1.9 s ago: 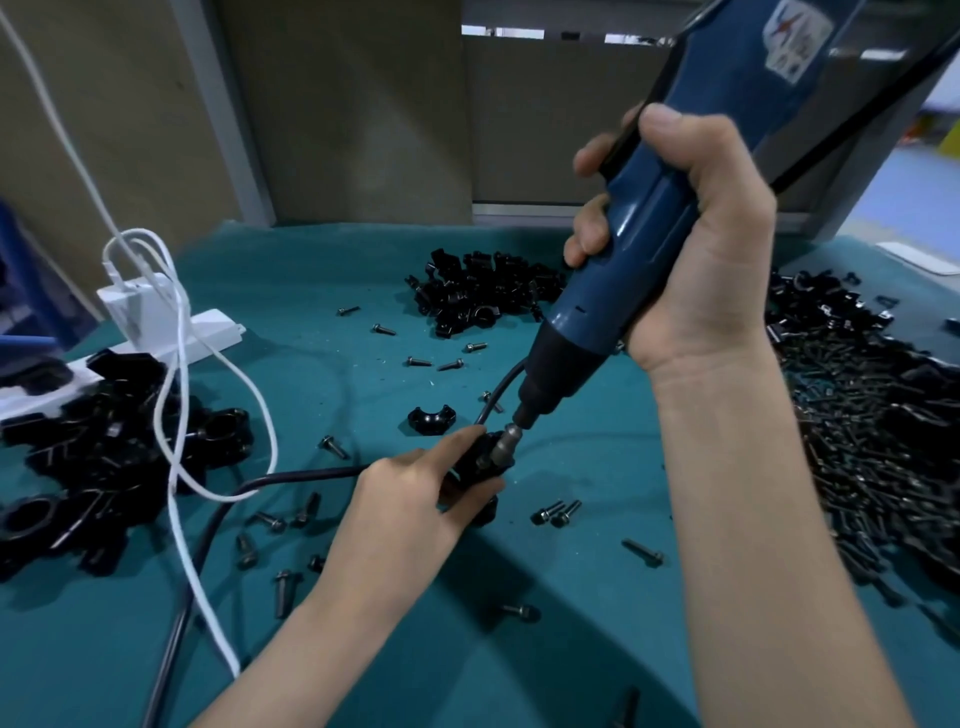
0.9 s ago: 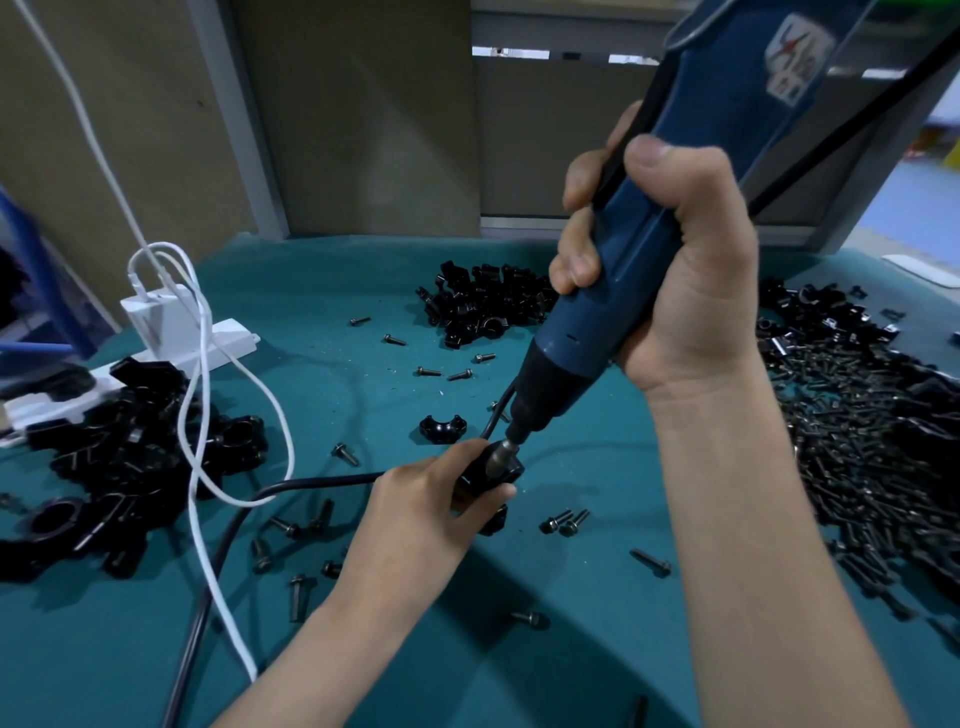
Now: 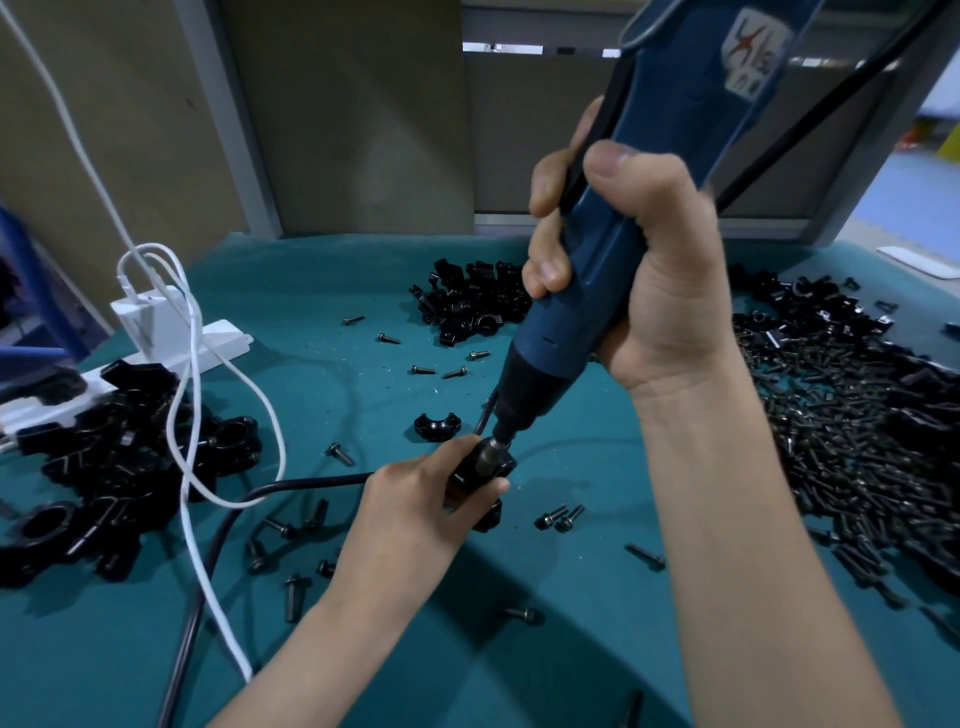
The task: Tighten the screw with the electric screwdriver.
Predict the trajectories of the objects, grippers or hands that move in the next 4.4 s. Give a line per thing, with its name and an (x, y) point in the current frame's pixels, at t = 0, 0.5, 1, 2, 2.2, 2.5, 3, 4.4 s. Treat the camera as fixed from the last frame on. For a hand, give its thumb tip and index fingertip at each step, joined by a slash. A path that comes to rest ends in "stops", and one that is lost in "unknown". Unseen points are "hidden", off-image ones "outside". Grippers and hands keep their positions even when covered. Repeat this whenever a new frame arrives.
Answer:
blue electric screwdriver: (607, 237) (603, 238) (609, 243) (702, 273) (690, 276) (680, 275) (660, 273) (651, 280)
assembled black clamp with screws: (478, 474) (478, 475) (478, 476) (465, 485) (454, 474) (461, 484) (476, 504) (479, 505)
left hand: (509, 488)/(490, 448) (508, 489)/(487, 451) (504, 481)/(489, 442) (473, 462)/(483, 465) (483, 456)/(472, 457) (486, 474)/(480, 470) (499, 497)/(491, 496) (504, 498)/(499, 498)
right hand: (576, 162)/(568, 159) (566, 168)/(563, 164) (582, 168)/(571, 169) (721, 175)/(713, 193) (703, 185)/(695, 202) (685, 189)/(678, 205) (655, 194)/(649, 206) (648, 207)/(636, 211)

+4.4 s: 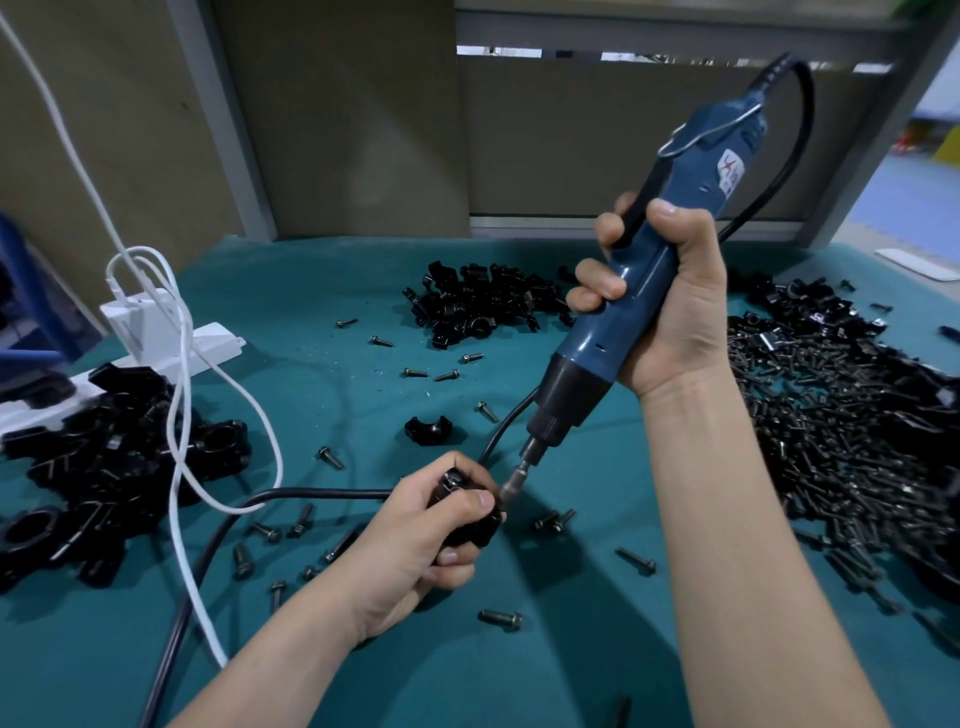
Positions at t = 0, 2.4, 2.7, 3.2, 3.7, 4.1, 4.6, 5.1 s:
blue electric screwdriver: (638, 282) (697, 309) (683, 285) (633, 290) (624, 292) (622, 293) (621, 294) (641, 301)
assembled black clamp with screws: (466, 509) (478, 518) (453, 480) (454, 483) (457, 490) (459, 489) (464, 495) (487, 519)
left hand: (491, 502)/(486, 502) (522, 509)/(536, 509) (502, 487)/(494, 473) (497, 482)/(490, 477) (499, 488)/(497, 489) (504, 487)/(499, 488) (510, 501)/(499, 494) (513, 486)/(523, 524)
right hand: (634, 209)/(622, 214) (745, 201)/(709, 199) (711, 205)/(700, 206) (643, 207)/(641, 216) (637, 212)/(629, 221) (636, 214)/(631, 223) (634, 215)/(629, 224) (694, 220)/(655, 199)

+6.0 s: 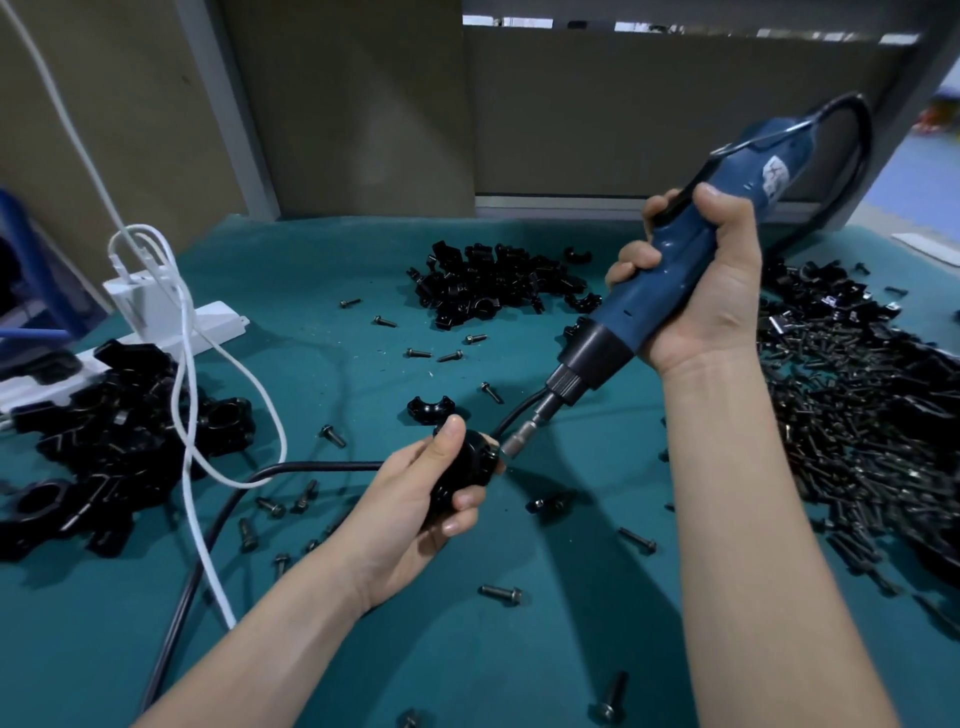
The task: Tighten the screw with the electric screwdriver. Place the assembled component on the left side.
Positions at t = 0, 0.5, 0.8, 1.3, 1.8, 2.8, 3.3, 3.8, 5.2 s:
blue electric screwdriver: (665, 282) (643, 277) (627, 272) (647, 294) (678, 327) (610, 404) (618, 406) (616, 406) (593, 408)
assembled black clamp with screws: (463, 465) (465, 468) (472, 476) (496, 546) (458, 481) (234, 446) (131, 414) hidden hidden
black plastic clamp body: hidden hidden hidden hidden hidden hidden hidden (477, 291) (500, 355)
left hand: (464, 422)/(494, 458) (469, 424)/(485, 461) (479, 436)/(491, 472) (526, 484)/(553, 554) (484, 444)/(516, 431) (242, 444)/(274, 367) (143, 426)/(180, 376) (481, 301)/(493, 262) (512, 349)/(523, 329)
right hand: (682, 192)/(670, 205) (669, 182)/(657, 199) (647, 191)/(635, 200) (713, 172)/(655, 154) (747, 230)/(660, 247) (620, 313)/(618, 321) (632, 315)/(622, 328) (616, 324)/(618, 330) (691, 298)/(693, 293)

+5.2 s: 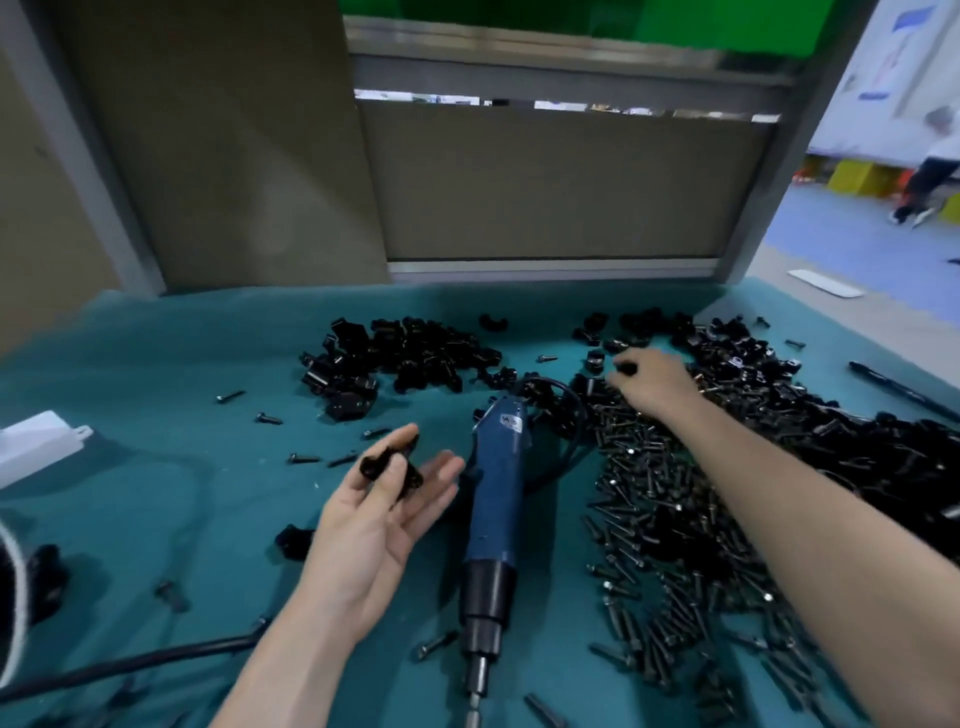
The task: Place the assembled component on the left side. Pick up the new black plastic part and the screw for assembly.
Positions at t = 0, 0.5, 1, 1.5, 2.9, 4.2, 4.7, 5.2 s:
black plastic clamp body: (390, 468) (399, 447) (400, 595) (390, 661) (399, 664) (383, 684) (389, 674) (399, 670)
black plastic clamp cap: (626, 366) (637, 341) (493, 548) (413, 637) (408, 631) (395, 653) stops
left hand: (402, 462)/(419, 432) (391, 447)/(424, 422) (432, 648)/(416, 560) (421, 717)/(422, 617) (386, 710)/(399, 635) (386, 714)/(397, 639) (406, 678)/(397, 668) (406, 694)/(409, 650)
right hand: (609, 369)/(611, 361) (640, 354)/(646, 333) (496, 547)/(499, 533) (393, 651)/(421, 641) (411, 668)/(412, 612) (623, 487)/(617, 481) (374, 629)/(355, 626) (391, 618)/(373, 599)

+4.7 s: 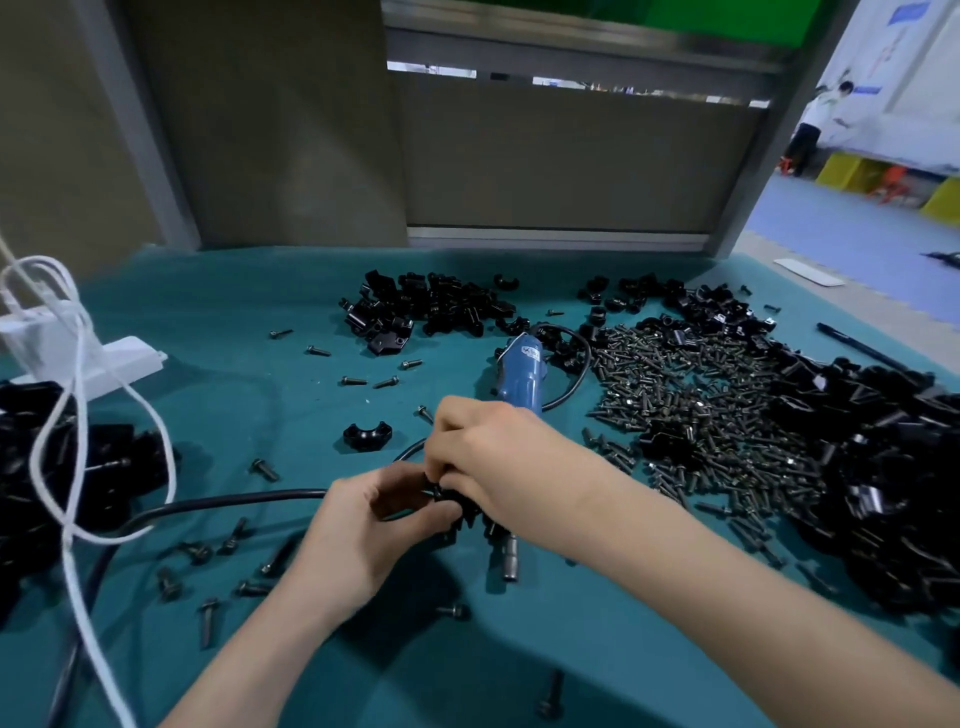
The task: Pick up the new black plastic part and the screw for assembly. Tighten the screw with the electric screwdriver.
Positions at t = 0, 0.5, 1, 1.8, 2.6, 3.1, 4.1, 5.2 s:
blue electric screwdriver: (519, 393) (519, 393) (519, 393) (519, 393) (519, 393) (519, 393) (519, 393) (570, 354)
black plastic clamp body: (449, 507) (459, 500) (457, 493) (457, 494) (466, 499) (463, 502) (375, 483) (393, 492)
black plastic clamp cap: (451, 492) (458, 485) (462, 476) (462, 477) (467, 481) (463, 482) (378, 462) (393, 477)
dark metal screw: (432, 488) (439, 479) (438, 478) (436, 478) (443, 481) (437, 476) hidden (388, 461)
dark metal screw: hidden hidden hidden (499, 440) (477, 471) (479, 469) (446, 478) (429, 485)
left hand: (461, 512)/(455, 501) (462, 519)/(467, 484) (455, 513)/(460, 466) (453, 514)/(456, 483) (458, 518)/(464, 471) (476, 519)/(469, 461) (426, 453)/(411, 436) (415, 474)/(423, 482)
right hand: (441, 469)/(424, 472) (454, 460)/(439, 450) (677, 388)/(708, 397) (494, 438)/(484, 436) (464, 466)/(484, 459) (456, 460)/(482, 465) (392, 447)/(390, 466) (598, 293)/(558, 300)

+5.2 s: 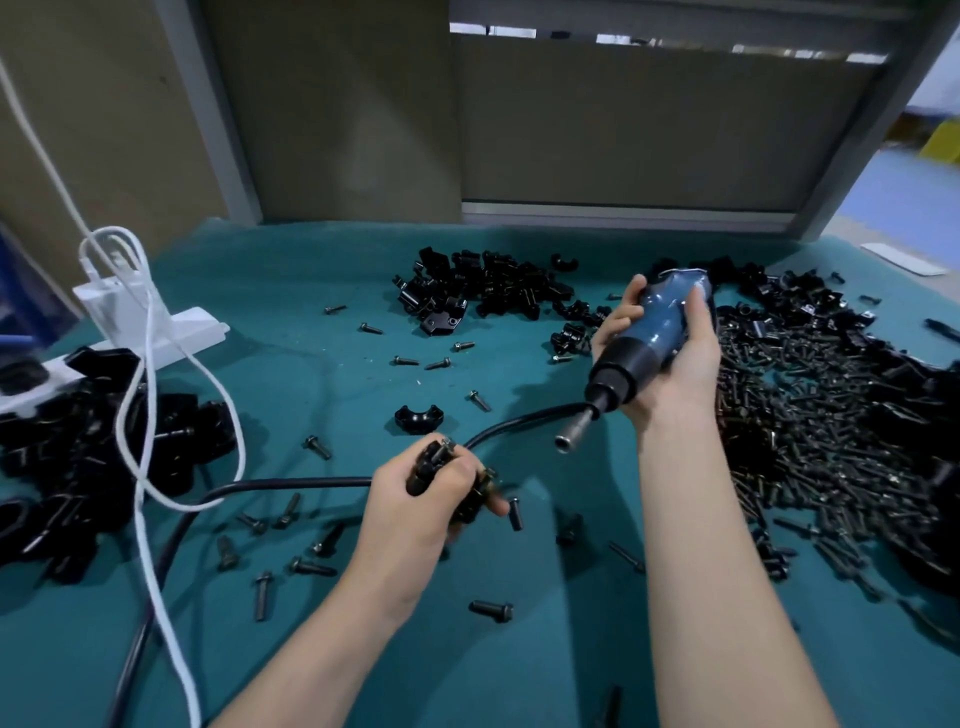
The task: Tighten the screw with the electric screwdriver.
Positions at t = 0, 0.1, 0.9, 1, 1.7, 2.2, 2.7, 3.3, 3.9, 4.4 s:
blue electric screwdriver: (645, 345) (642, 340) (646, 326) (643, 325) (626, 312) (617, 312) (608, 310) (608, 310) (666, 300) (641, 305)
dark metal screw: (442, 450) (444, 450) (462, 460) (464, 462) (458, 461) (456, 467) (454, 467) (458, 472) (435, 460) (416, 451)
left hand: (472, 467)/(477, 473) (477, 470)/(480, 474) (524, 480)/(480, 470) (516, 484)/(478, 476) (505, 473)/(462, 480) (496, 469)/(462, 483) (493, 472)/(466, 486) (498, 480)/(477, 487) (485, 458)/(467, 483) (461, 447)/(459, 480)
right hand: (678, 277)/(631, 283) (677, 266)/(630, 281) (687, 237)/(657, 264) (683, 234)/(655, 263) (664, 210)/(641, 238) (650, 212)/(631, 238) (640, 215)/(623, 235) (635, 218)/(614, 240) (723, 204)/(688, 219) (675, 206)/(647, 222)

